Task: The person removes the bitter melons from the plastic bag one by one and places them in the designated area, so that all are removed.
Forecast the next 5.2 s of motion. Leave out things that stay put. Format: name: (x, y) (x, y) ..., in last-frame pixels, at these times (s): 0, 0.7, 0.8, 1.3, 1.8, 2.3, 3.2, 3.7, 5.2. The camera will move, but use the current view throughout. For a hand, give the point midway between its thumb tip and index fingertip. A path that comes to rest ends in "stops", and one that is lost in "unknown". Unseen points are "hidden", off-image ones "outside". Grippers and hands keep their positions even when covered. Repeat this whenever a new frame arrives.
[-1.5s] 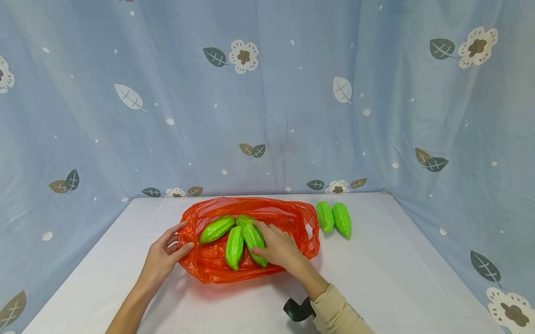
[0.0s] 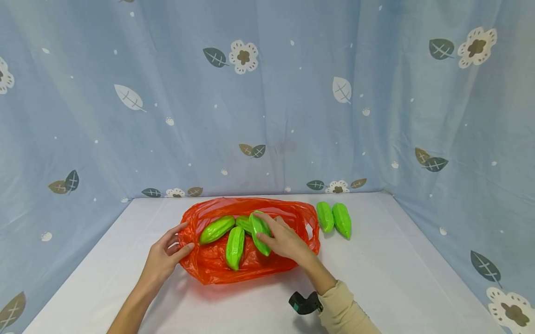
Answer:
green bitter melon: (261, 234) (265, 232) (266, 233) (276, 231) (286, 227) (304, 222) (332, 212) (344, 210) (360, 215)
right hand: (252, 227) (258, 224) (259, 225) (268, 223) (280, 219) (298, 214) (329, 204) (341, 201) (359, 209)

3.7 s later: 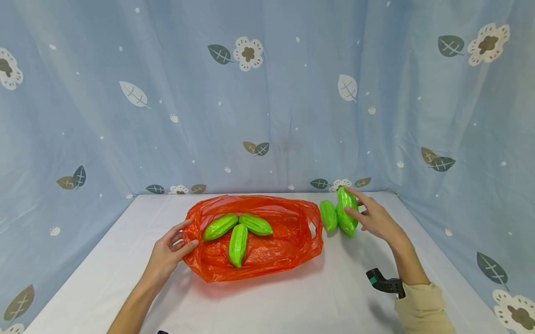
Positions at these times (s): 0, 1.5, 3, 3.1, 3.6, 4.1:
green bitter melon: (348, 210) (364, 215) stops
right hand: (345, 200) (363, 208) (367, 213) (368, 213) (367, 206) (353, 205)

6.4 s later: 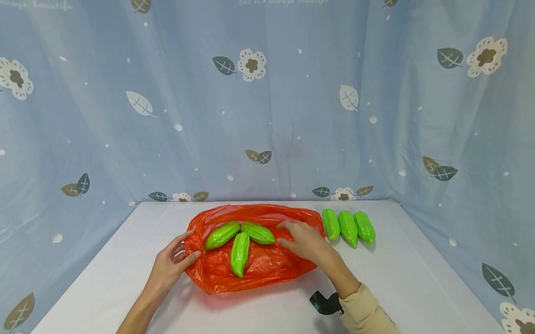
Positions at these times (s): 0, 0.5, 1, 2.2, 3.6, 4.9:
right hand: (275, 238) (271, 238) (260, 235) (256, 231) stops

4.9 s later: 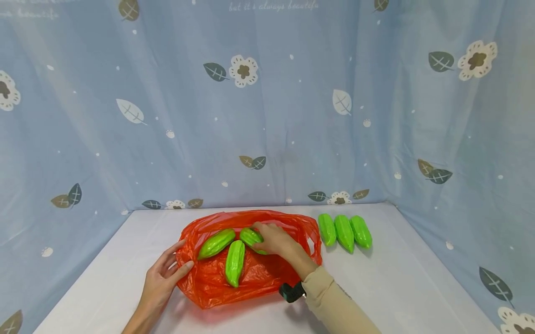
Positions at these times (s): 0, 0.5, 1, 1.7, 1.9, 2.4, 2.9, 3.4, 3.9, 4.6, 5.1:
green bitter melon: (254, 241) (265, 242) (278, 241) (309, 246) (317, 249) (332, 256) (333, 266) (335, 271) stops
right hand: (249, 240) (257, 238) (271, 235) (303, 236) (312, 238) (325, 245) (327, 256) stops

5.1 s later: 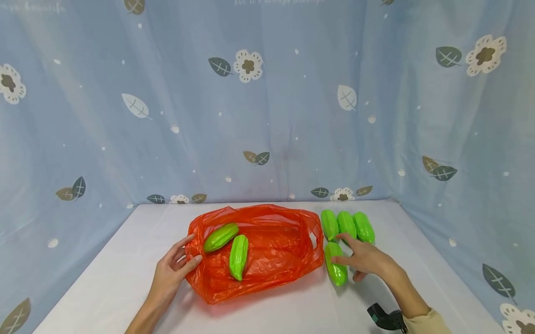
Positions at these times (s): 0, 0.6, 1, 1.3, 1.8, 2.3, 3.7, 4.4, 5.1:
right hand: (333, 253) (314, 241) (277, 242) (260, 246) (248, 245) (239, 247) (231, 248) stops

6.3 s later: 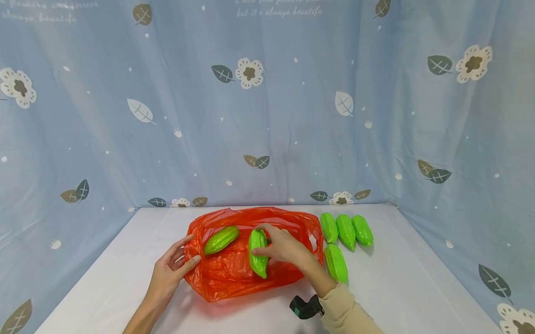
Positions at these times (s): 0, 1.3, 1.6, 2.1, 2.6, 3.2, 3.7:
green bitter melon: (258, 252) (302, 249) (315, 248) (334, 253) (348, 258) (352, 263) (359, 267)
right hand: (251, 245) (298, 238) (311, 237) (331, 240) (344, 246) (348, 252) (354, 256)

